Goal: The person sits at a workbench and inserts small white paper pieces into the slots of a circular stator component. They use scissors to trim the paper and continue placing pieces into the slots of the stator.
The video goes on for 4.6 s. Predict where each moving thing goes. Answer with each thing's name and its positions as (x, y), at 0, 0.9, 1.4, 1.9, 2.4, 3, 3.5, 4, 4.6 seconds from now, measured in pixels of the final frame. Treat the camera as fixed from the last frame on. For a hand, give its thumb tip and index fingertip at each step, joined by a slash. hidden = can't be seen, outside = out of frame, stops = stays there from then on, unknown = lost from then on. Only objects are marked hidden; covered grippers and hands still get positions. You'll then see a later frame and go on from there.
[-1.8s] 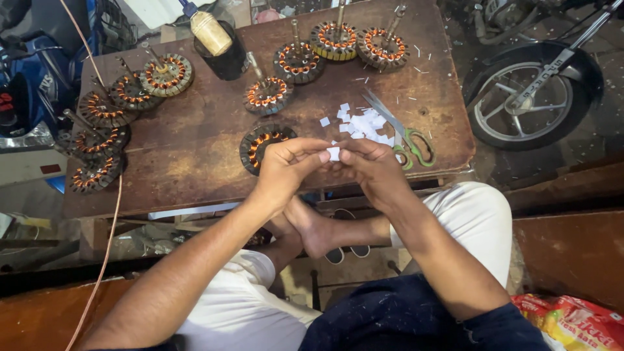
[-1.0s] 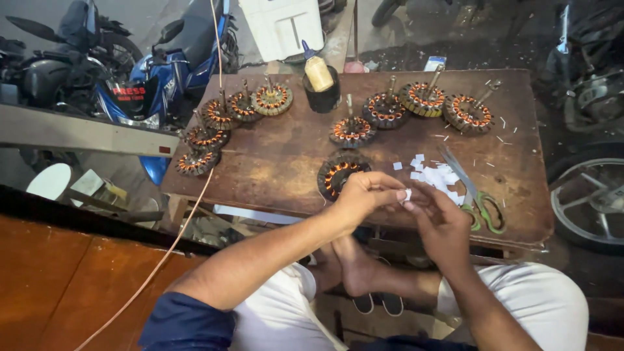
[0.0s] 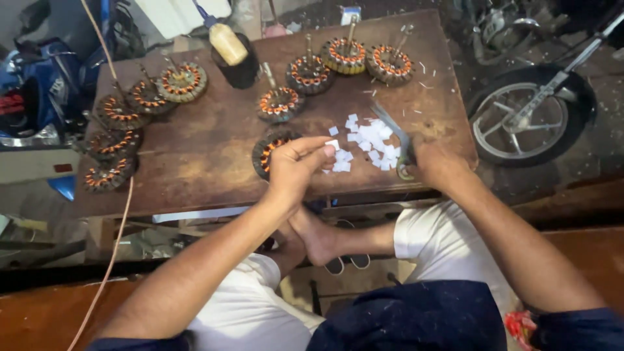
dark stator with copper windings: (275, 154) (275, 154) (275, 154) (275, 154) (275, 154) (275, 154) (275, 154) (285, 154) (304, 161)
green-handled scissors: (403, 142) (353, 182) (368, 165) (404, 141) stops
small white paper piece: (332, 145) (339, 145) (348, 154) (350, 163) (349, 163) (348, 161) (342, 165) (360, 144) (312, 170)
left hand: (330, 150)/(334, 141) (334, 150)/(337, 141) (341, 157)/(345, 149) (345, 167)/(347, 158) (343, 165)/(347, 157) (341, 165)/(344, 158) (342, 164)/(341, 161) (286, 150)/(277, 130) (303, 171)/(306, 148)
right hand: (412, 170)/(422, 147) (348, 213)/(354, 157) (375, 190)/(374, 143) (358, 165)/(352, 163) (357, 165)/(351, 160) (352, 169)/(347, 155) (347, 169)/(344, 155) (364, 155)/(361, 143) (321, 175)/(316, 168)

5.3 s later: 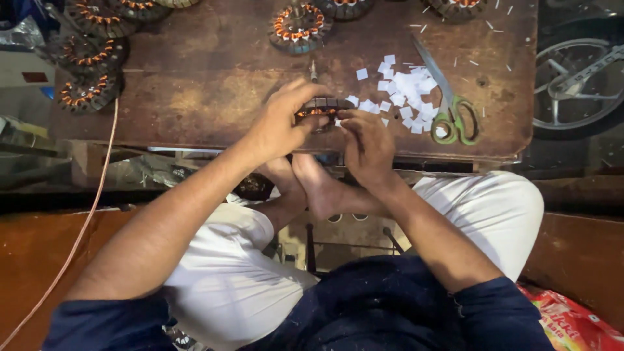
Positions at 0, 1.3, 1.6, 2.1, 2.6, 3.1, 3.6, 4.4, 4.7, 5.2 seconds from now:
dark stator with copper windings: (322, 108) (325, 104) (325, 112) (332, 137) (330, 131) (322, 124) (333, 139) (321, 112) (316, 103) (312, 106)
small white paper piece: (337, 122) (330, 109) (331, 118) hidden hidden hidden hidden hidden hidden hidden
small white paper piece: hidden hidden hidden hidden hidden hidden hidden hidden (390, 103) (343, 110)
left hand: (321, 121)/(327, 96) (317, 114)/(317, 98) (319, 120)/(324, 103) (325, 156)/(326, 126) (328, 146)/(327, 120) (321, 138)/(325, 116) (325, 157)/(333, 124) (303, 117)/(316, 99) (307, 109)/(307, 88) (316, 118)/(313, 89)
right hand: (346, 127)/(347, 122) (342, 117)/(338, 109) (340, 123)/(337, 113) (347, 149)/(344, 125) (340, 143)/(342, 120) (338, 135)/(340, 102) (346, 143)/(344, 137) (338, 128)/(330, 102) (391, 101)/(395, 92) (356, 116)/(354, 108)

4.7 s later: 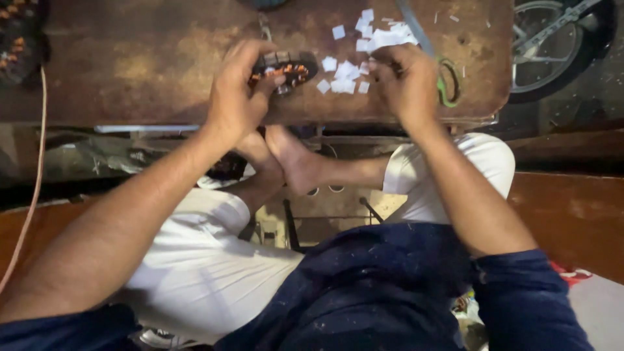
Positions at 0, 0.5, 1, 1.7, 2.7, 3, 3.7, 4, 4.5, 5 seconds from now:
dark stator with copper windings: (284, 70) (280, 73) (279, 68) (279, 70) (297, 73) (296, 71) (288, 71) (286, 65) (285, 74) (300, 82)
small white paper piece: (366, 67) (315, 77) (292, 72) (295, 73) (299, 82) (298, 79) (297, 72) (293, 64) (295, 61) (307, 57)
left hand: (274, 78)/(272, 53) (285, 89)/(278, 54) (281, 76)/(277, 61) (287, 77)/(281, 59) (293, 90)/(294, 62) (293, 87)/(295, 60) (292, 73)/(285, 48) (291, 67)/(286, 44) (291, 54)/(282, 39) (304, 67)/(297, 60)
right hand: (367, 65)/(370, 54) (329, 84)/(327, 75) (311, 81)/(302, 70) (304, 80)/(305, 67) (312, 88)/(310, 79) (317, 82)/(310, 73) (313, 76)/(312, 64) (306, 75)/(306, 62) (311, 67)/(316, 53) (311, 66)/(314, 54)

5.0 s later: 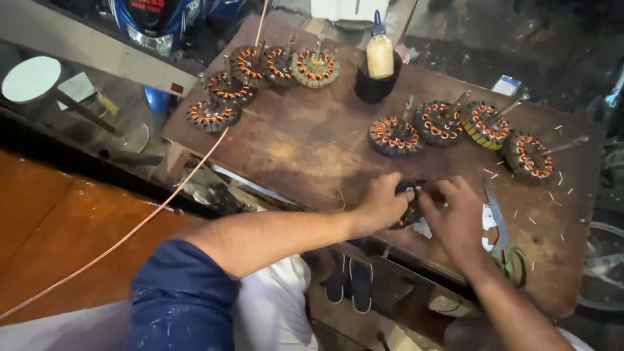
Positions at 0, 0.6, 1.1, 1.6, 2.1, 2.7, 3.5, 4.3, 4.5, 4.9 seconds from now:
dark stator with copper windings: (409, 202) (414, 217) (414, 217) (414, 217) (414, 217) (414, 217) (418, 207) (413, 211) (410, 210) (416, 206)
small white paper piece: (422, 189) (435, 191) (432, 199) (435, 197) (440, 195) (435, 195) hidden (420, 218) (416, 219) (420, 212)
left hand: (411, 194)/(406, 187) (431, 189)/(427, 188) (428, 198)/(428, 195) (431, 195)/(429, 191) (435, 200)/(436, 193) (434, 200)/(435, 194) (413, 208)/(413, 192) (398, 215)/(419, 202) (402, 217)/(417, 201) (408, 215)/(416, 200)
right hand: (423, 195)/(428, 189) (432, 207)/(442, 193) (440, 203)/(435, 196) (441, 202)/(438, 193) (442, 201)/(439, 192) (438, 204)/(438, 191) (443, 216)/(447, 208) (426, 232)/(423, 222) (427, 235)/(423, 223) (426, 227)/(425, 216)

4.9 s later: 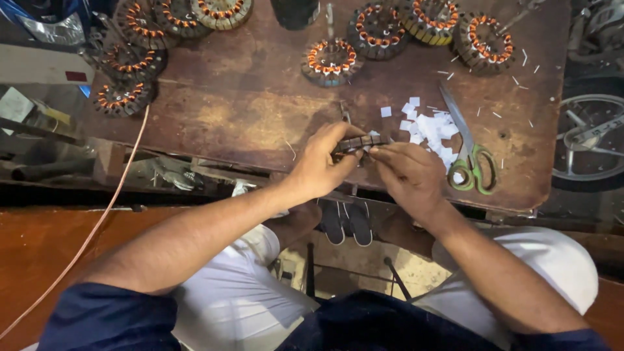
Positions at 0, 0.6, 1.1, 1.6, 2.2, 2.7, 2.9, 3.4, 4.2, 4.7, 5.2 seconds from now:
dark stator with copper windings: (358, 144) (358, 149) (363, 165) (362, 176) (364, 169) (361, 162) (365, 148) (358, 154) (339, 127) (341, 131) (354, 147)
small white paper piece: hidden hidden hidden hidden hidden hidden hidden hidden hidden (394, 151) (368, 153)
left hand: (355, 155)/(359, 136) (354, 160)/(362, 139) (357, 176)/(363, 151) (352, 194)/(354, 163) (360, 180)/(365, 154) (358, 170)/(361, 150) (360, 162)/(366, 139) (349, 162)/(362, 132) (334, 124)/(329, 105) (339, 129)/(337, 105) (350, 156)/(363, 135)
right hand: (378, 162)/(373, 151) (378, 159)/(376, 149) (379, 172)/(377, 146) (380, 182)/(373, 160) (374, 175)/(374, 155) (371, 161)/(373, 140) (378, 153)/(376, 130) (372, 154)/(366, 148) (402, 158)/(398, 146) (397, 156)/(400, 149) (374, 163)/(372, 156)

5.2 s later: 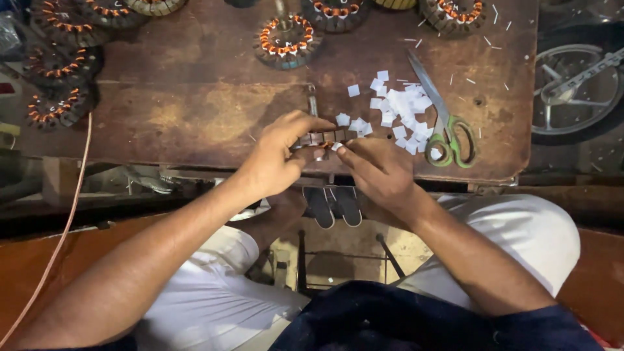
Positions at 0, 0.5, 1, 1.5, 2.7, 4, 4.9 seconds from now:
dark stator with copper windings: (322, 139) (326, 136) (329, 134) (322, 152) (325, 142) (270, 119) (270, 119)
left hand: (317, 151)/(329, 127) (314, 147)/(323, 126) (317, 148)/(322, 129) (327, 163)/(331, 138) (312, 156)/(322, 130) (426, 295)/(429, 245) (372, 134)/(376, 128)
right hand: (345, 156)/(341, 150) (347, 154)/(344, 144) (341, 155)/(336, 143) (348, 152)/(360, 125) (339, 152)/(340, 121) (347, 182)/(345, 150) (391, 132)/(386, 123)

